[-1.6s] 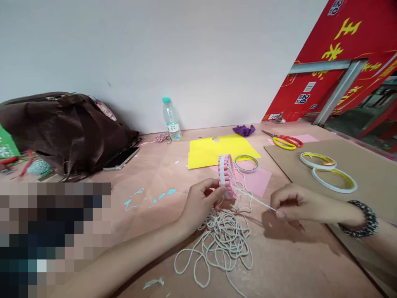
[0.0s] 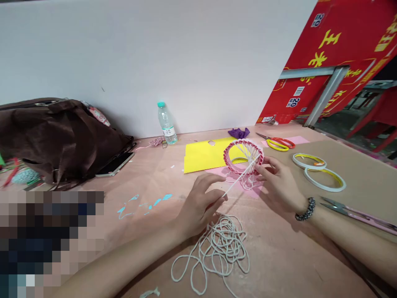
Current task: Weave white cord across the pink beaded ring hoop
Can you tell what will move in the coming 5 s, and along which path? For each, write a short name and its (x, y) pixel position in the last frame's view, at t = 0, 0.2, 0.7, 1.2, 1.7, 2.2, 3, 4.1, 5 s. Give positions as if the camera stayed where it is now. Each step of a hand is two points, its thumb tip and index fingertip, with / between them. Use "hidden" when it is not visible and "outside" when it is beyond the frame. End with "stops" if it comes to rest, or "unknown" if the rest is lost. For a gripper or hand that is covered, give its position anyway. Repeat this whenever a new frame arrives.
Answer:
pink beaded ring hoop: (243, 156) (249, 154) (282, 136) (277, 136) (273, 136) (271, 139) (248, 153) (252, 148) (239, 162)
left hand: (224, 198)/(227, 203) (212, 192)/(221, 206) (228, 198)/(223, 194) (220, 200)/(212, 214) (229, 203)/(228, 206) (228, 201)/(224, 201) (250, 198)/(242, 181) (224, 177)/(225, 191) (229, 179)/(230, 173)
right hand: (256, 164)/(255, 161) (261, 161)/(258, 157) (291, 143)/(288, 139) (288, 143)/(284, 140) (287, 143)/(281, 139) (285, 145)/(279, 142) (263, 163)/(265, 152) (271, 154)/(262, 149) (259, 169)/(250, 160)

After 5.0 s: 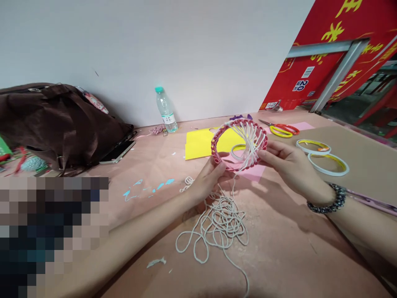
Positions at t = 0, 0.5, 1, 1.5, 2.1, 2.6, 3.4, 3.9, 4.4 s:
pink beaded ring hoop: (239, 145) (219, 134) (222, 139) (224, 141) (223, 140) (220, 139) (244, 155) (246, 156) (240, 152)
left hand: (228, 161)/(230, 156) (217, 151)/(224, 157) (220, 158)/(221, 157) (221, 158)/(224, 158) (220, 158)/(221, 159) (219, 157)/(218, 159) (233, 171)/(231, 167) (233, 172)/(233, 168) (231, 168)/(229, 165)
right hand: (258, 151)/(250, 142) (245, 228)/(243, 232) unknown

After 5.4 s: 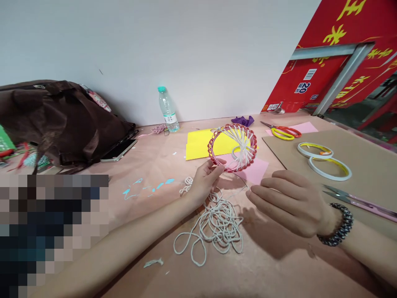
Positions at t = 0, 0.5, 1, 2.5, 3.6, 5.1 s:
pink beaded ring hoop: (233, 148) (237, 150) (236, 150) (236, 146) (205, 128) (222, 141)
long white cord: (219, 221) (218, 222) (219, 224) (223, 229) (215, 220) (219, 222)
left hand: (226, 165)/(225, 164) (229, 168)/(227, 167) (232, 169)/(231, 166) (229, 169)/(230, 169) (202, 148)/(205, 149) (214, 160)/(216, 160)
right hand: (267, 205)/(249, 200) (260, 204)/(245, 199) (246, 187)/(237, 187) (254, 175)/(252, 172) (274, 260)/(269, 269) outside

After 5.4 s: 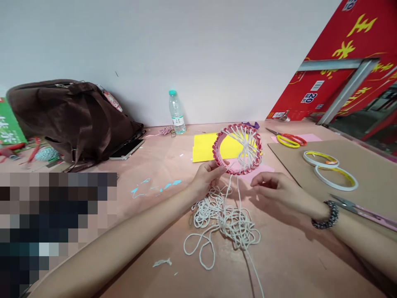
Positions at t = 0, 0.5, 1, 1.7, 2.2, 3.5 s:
pink beaded ring hoop: (238, 149) (240, 147) (254, 161) (251, 150) (252, 153) (250, 150)
long white cord: (227, 222) (219, 211) stops
left hand: (227, 167)/(228, 165) (226, 167)/(228, 162) (237, 177)/(238, 171) (233, 171)/(237, 165) (234, 173)/(238, 167) (232, 170)/(234, 165)
right hand: (254, 189)/(251, 190) (255, 174)/(257, 179) (249, 193)/(242, 184) (259, 174)/(261, 184) (261, 173)/(258, 182) (266, 172)/(258, 164)

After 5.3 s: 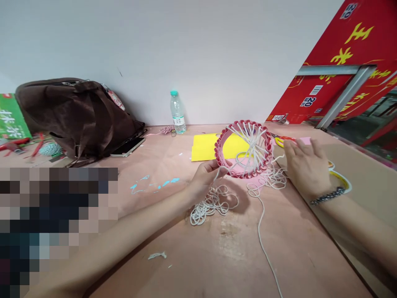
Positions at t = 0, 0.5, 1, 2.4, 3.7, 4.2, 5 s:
pink beaded ring hoop: (244, 149) (243, 151) (243, 149) (256, 151) (253, 148) (246, 145) (248, 148)
long white cord: (213, 204) (211, 205) (208, 205) (211, 210) hidden (221, 206) (223, 206)
left hand: (229, 168)/(229, 166) (229, 169)/(229, 166) (230, 169)/(230, 166) (237, 170)/(237, 180) (233, 164)/(227, 170) (229, 162)/(224, 169) (228, 164)/(223, 171)
right hand: (272, 163)/(265, 155) (265, 171)/(258, 157) (266, 182)/(254, 165) (254, 173)/(260, 182) unknown

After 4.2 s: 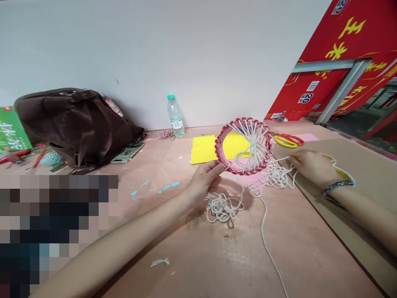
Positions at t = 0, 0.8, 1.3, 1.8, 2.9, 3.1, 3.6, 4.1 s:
pink beaded ring hoop: (244, 147) (246, 149) (243, 145) (240, 151) (242, 162) (240, 159) (247, 159) (243, 154)
long white cord: (223, 208) (225, 209) (279, 176) (279, 175) (278, 169) (275, 179) (280, 169) (248, 191)
right hand: (285, 158)/(281, 158) (267, 173)/(259, 159) (291, 160)/(286, 152) (288, 158)/(289, 163) (248, 189)/(248, 196) (270, 160)/(269, 164) (243, 183)/(235, 184) (260, 163)/(262, 147)

